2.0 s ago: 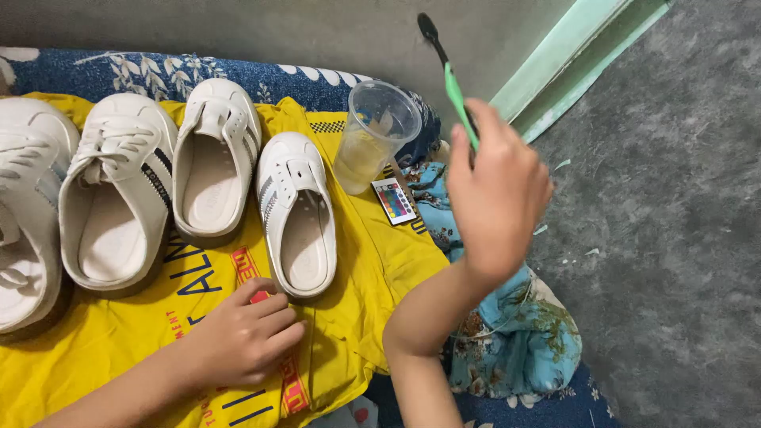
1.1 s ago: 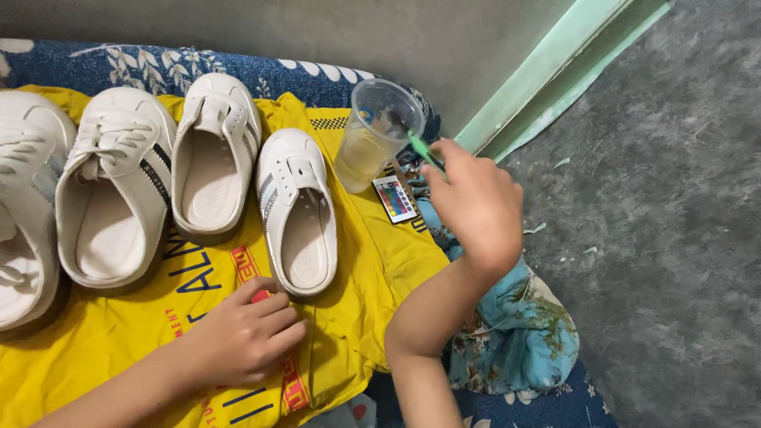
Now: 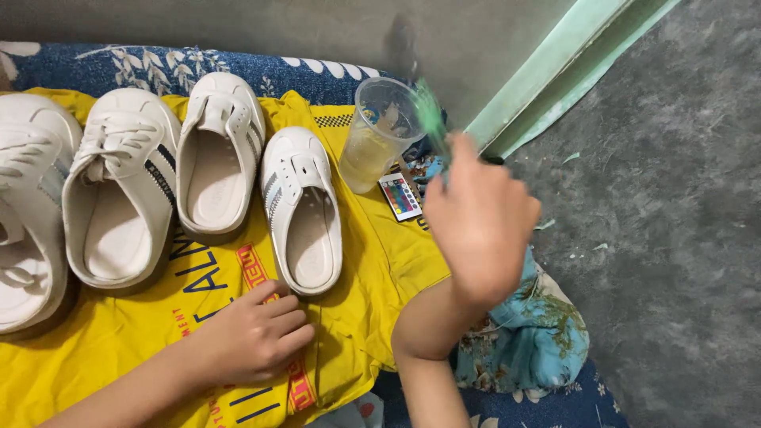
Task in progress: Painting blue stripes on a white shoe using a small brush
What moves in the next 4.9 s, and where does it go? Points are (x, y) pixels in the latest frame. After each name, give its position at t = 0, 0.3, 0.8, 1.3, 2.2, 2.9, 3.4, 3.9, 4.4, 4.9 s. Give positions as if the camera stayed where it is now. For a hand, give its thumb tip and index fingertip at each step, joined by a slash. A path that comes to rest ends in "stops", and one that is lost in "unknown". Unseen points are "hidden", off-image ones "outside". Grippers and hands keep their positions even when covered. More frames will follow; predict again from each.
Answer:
green and black toothbrush: (430, 117) (482, 72) (425, 153) (439, 127) (348, 306) (314, 254) (321, 354) (307, 292) (368, 378) (359, 330)
left hand: (307, 343)/(291, 341) (306, 343)/(291, 340) (308, 341)/(292, 341) (308, 340)/(292, 340) (265, 265)/(263, 246) (270, 266)/(269, 250) (280, 277)/(283, 241) (288, 287)/(301, 238) (290, 289)/(303, 244) (312, 295)/(287, 220)
right hand: (448, 179)/(457, 143) (476, 147)/(497, 128) (457, 176)/(456, 155) (451, 164)/(459, 144) (367, 337)/(376, 329) (310, 277)/(314, 257) (290, 387)/(321, 365) (278, 332)/(294, 298) outside/(368, 404) (359, 388)/(363, 347)

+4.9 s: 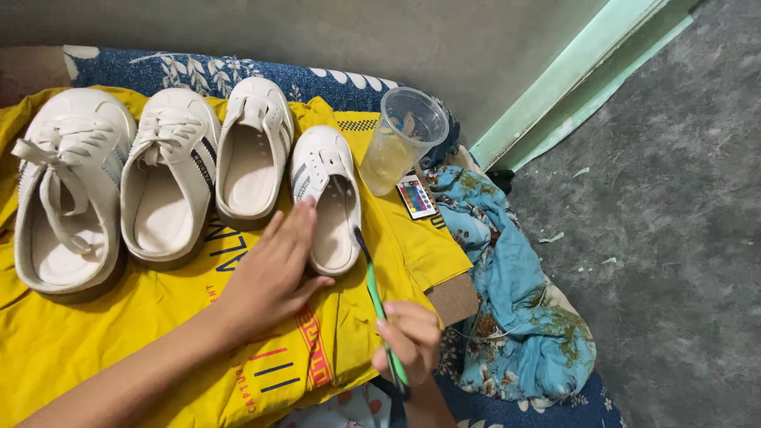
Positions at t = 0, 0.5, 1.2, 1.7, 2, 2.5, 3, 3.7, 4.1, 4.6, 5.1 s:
green and black toothbrush: (379, 309) (351, 308) (354, 326) (341, 256) (342, 267) (354, 318) (355, 312) (356, 333) (354, 269) (366, 344) (335, 314)
left hand: (334, 281)/(317, 209) (333, 282)/(310, 208) (333, 279)/(313, 216) (329, 283)/(301, 223) (331, 281)/(296, 263) (311, 258)/(300, 258) (318, 271)/(298, 266) (307, 260)/(294, 268) (312, 258)/(288, 274) (333, 292)/(313, 210) (325, 291)/(309, 213)
right hand: (377, 361)/(382, 326) (342, 342)/(338, 322) (338, 378)/(342, 346) (322, 284)/(326, 260) (324, 288)/(329, 278) (346, 354)/(349, 336) (353, 351)/(371, 297) (363, 392)/(345, 365) (337, 309)/(337, 295) (375, 384)/(358, 338) (314, 302)/(330, 274)

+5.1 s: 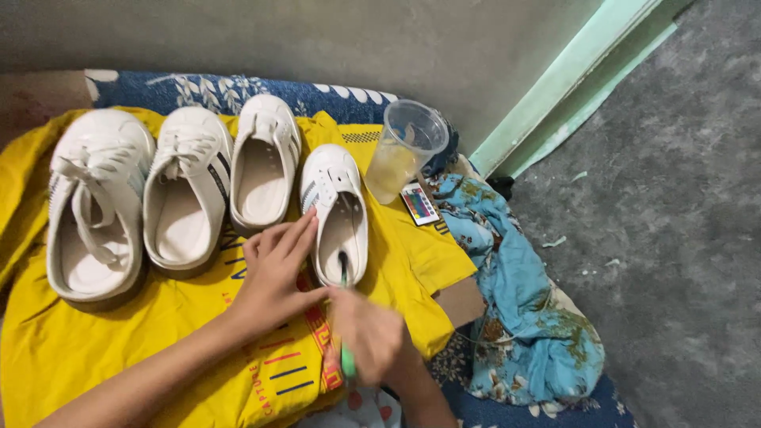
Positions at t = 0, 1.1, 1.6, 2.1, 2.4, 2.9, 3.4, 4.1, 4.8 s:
green and black toothbrush: (345, 314) (351, 268) (370, 337) (362, 326) (373, 295) (371, 330) (361, 284) (347, 293) (352, 308)
left hand: (335, 293)/(318, 218) (336, 293)/(323, 230) (342, 294)/(325, 230) (344, 306)/(317, 229) (343, 302)/(316, 229) (342, 298)/(318, 227) (344, 298)/(319, 228) (340, 305)/(320, 232) (344, 304)/(321, 228)
right hand: (325, 303)/(339, 275) (339, 313)/(344, 284) (362, 311)/(374, 356) (374, 352)/(362, 340) (360, 310)/(360, 300) (377, 323)/(370, 324) (352, 305)/(351, 290) (328, 306)/(335, 309) (335, 326)/(342, 319)

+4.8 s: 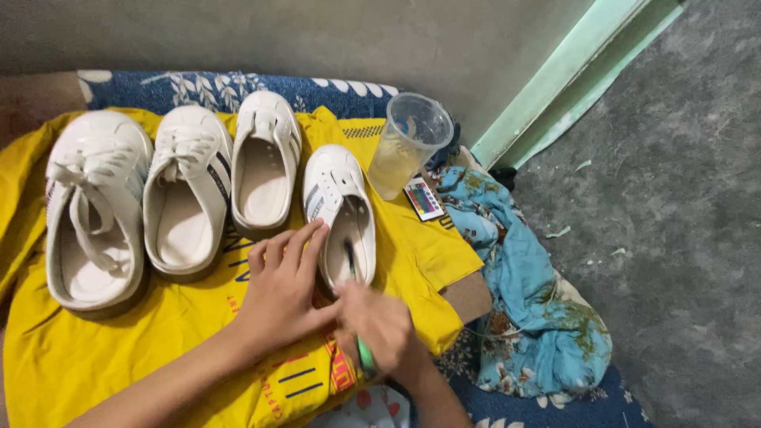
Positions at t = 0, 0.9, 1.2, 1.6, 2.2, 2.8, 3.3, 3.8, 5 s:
green and black toothbrush: (358, 309) (366, 280) (368, 303) (377, 273) (382, 278) (382, 320) (355, 316) (376, 322) (352, 296)
left hand: (349, 305)/(324, 228) (347, 300)/(320, 230) (341, 298)/(320, 230) (343, 298)/(314, 226) (345, 298)/(315, 228) (343, 299)/(315, 229) (334, 296)/(322, 233) (344, 294)/(322, 238) (340, 299)/(321, 235)
right hand: (341, 328)/(348, 320) (361, 305)/(358, 285) (354, 311)/(354, 311) (367, 295)/(363, 298) (377, 304)/(369, 303) (367, 350)/(365, 339) (332, 358)/(335, 339) (373, 339)/(364, 335) (341, 300)/(333, 308)

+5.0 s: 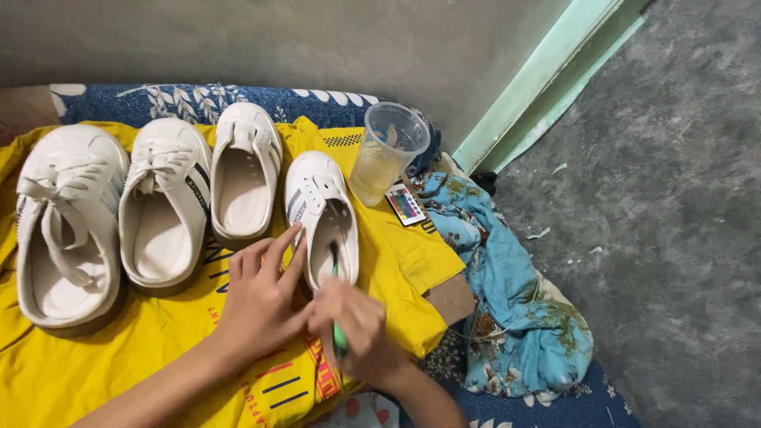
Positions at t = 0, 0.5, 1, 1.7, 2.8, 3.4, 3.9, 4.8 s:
green and black toothbrush: (338, 300) (347, 332) (410, 190) (448, 95) (404, 142) (386, 147) (380, 152) (388, 150)
left hand: (327, 304)/(306, 241) (326, 304)/(304, 247) (326, 294)/(298, 236) (316, 294)/(295, 234) stops
right hand: (327, 304)/(319, 312) (341, 354)/(331, 345) (426, 169)/(402, 189) (461, 57)/(446, 78) (400, 115)/(434, 137) (386, 129)/(389, 113) (380, 126)/(386, 116) (388, 122)/(392, 113)

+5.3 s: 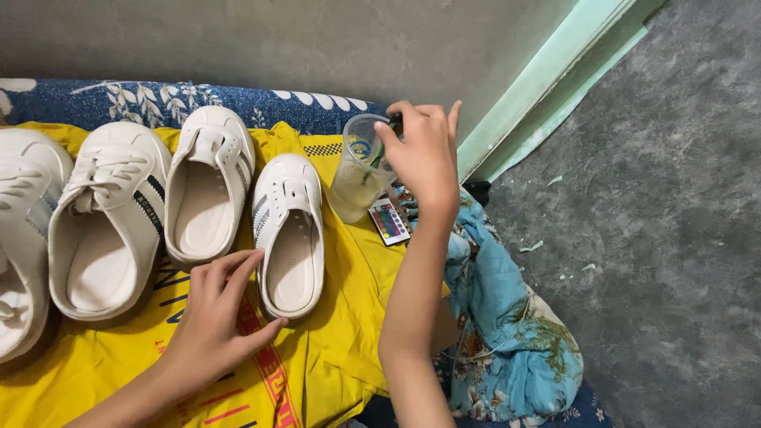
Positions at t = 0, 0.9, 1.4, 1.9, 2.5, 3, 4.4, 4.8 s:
green and black toothbrush: (376, 159) (379, 162) (375, 162) (373, 147) (371, 159) (390, 142) (392, 191) (397, 174)
right hand: (375, 129)/(385, 117) (377, 127)/(386, 121) (379, 127)/(389, 132) (376, 119)/(388, 123) (379, 132)/(381, 138) (410, 109)/(414, 109) (408, 225)/(409, 209) (408, 191)/(425, 187)

